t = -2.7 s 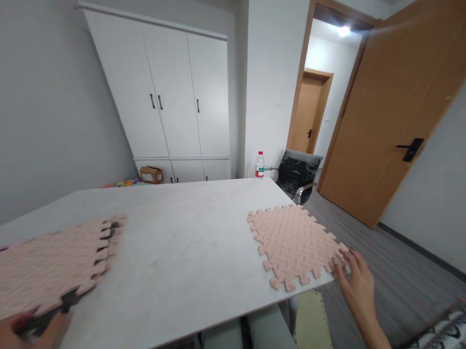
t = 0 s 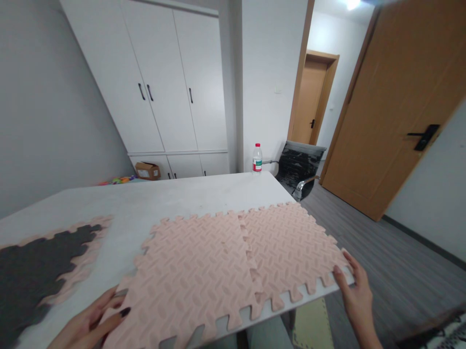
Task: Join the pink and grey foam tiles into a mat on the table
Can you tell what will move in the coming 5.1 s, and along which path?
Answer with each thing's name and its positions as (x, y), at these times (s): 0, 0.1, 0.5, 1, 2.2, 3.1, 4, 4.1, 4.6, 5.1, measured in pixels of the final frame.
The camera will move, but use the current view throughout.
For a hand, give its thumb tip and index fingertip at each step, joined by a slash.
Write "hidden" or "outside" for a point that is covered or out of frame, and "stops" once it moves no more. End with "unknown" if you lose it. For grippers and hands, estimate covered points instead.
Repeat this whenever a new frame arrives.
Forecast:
pink foam tile: (290, 245) (289, 245) (290, 246) (291, 246) (282, 239) stops
dark grey foam tile: (33, 274) (33, 274) (33, 274) (33, 274) (33, 274) (33, 274) outside (34, 177) (262, 184) (262, 190)
right hand: (338, 269)/(347, 255) (338, 269)/(346, 255) (338, 269)/(346, 255) (337, 260)/(340, 245) (227, 231)/(232, 218) (232, 232)/(233, 223) (262, 207)/(258, 203) (265, 202)/(261, 200) (296, 187)/(293, 186) (289, 197)/(291, 190)

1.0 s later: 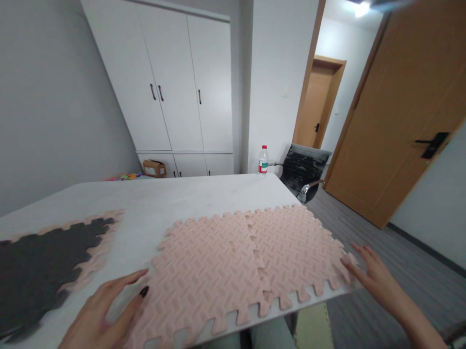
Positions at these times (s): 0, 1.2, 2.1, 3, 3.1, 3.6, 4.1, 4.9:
pink foam tile: (296, 248) (289, 240) stops
dark grey foam tile: (42, 267) (42, 267) (42, 267) (24, 193) (69, 169) (270, 186) (269, 191) (267, 191)
left hand: (143, 290)/(143, 273) (265, 292)/(258, 264) outside/(38, 342) outside (35, 223)/(36, 230) (250, 202)/(249, 200) (250, 208)/(249, 207) (265, 209)/(264, 201)
right hand: (345, 263)/(347, 249) (234, 230)/(239, 218) (239, 232)/(240, 222) (269, 207)/(265, 204) (273, 203)/(268, 201) (303, 189)/(299, 189) (295, 199)/(297, 192) (291, 201)/(289, 196)

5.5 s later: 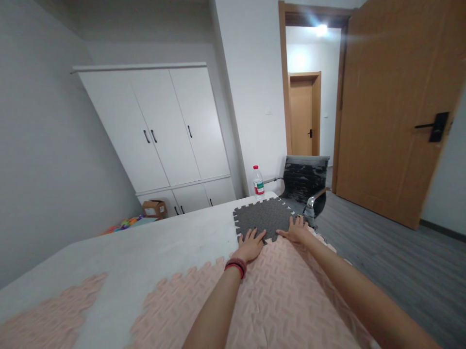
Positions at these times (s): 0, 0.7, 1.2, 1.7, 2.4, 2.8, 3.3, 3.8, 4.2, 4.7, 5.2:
pink foam tile: (51, 315) (51, 315) outside (101, 314) (198, 246) (194, 239) (205, 243) (206, 241) (206, 240) (208, 239) (205, 243)
left hand: (265, 247)/(263, 233) (256, 252)/(255, 242) outside unknown

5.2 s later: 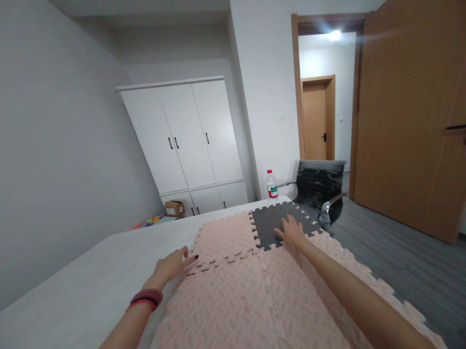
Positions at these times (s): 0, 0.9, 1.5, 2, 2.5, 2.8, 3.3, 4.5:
left hand: (196, 254)/(192, 252) (215, 254)/(215, 243) stops
right hand: (275, 229)/(282, 220) (244, 243)/(246, 233) (243, 239)/(247, 231) (248, 239)/(247, 231) (241, 243)/(247, 231) (240, 244)/(246, 233) (239, 234)/(244, 225) (222, 250)/(226, 239)

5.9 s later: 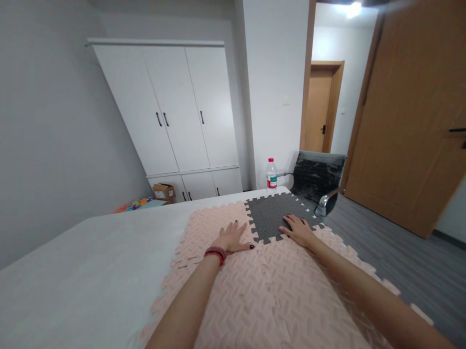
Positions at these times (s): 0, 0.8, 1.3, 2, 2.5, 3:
left hand: (252, 246)/(246, 223) (230, 247)/(224, 231) (188, 257)/(186, 242) (214, 246)/(216, 232) (242, 246)/(240, 232) (262, 240)/(258, 228)

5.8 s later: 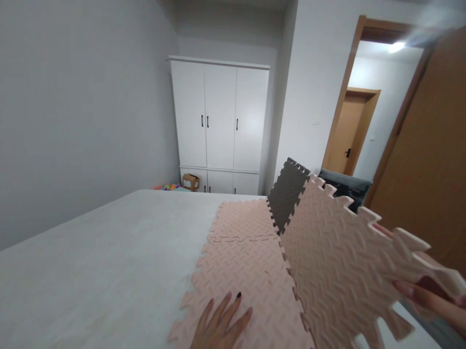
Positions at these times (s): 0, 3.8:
left hand: (242, 342)/(254, 313) (214, 340)/(225, 318)
right hand: (397, 287)/(375, 260) (291, 212)/(295, 208)

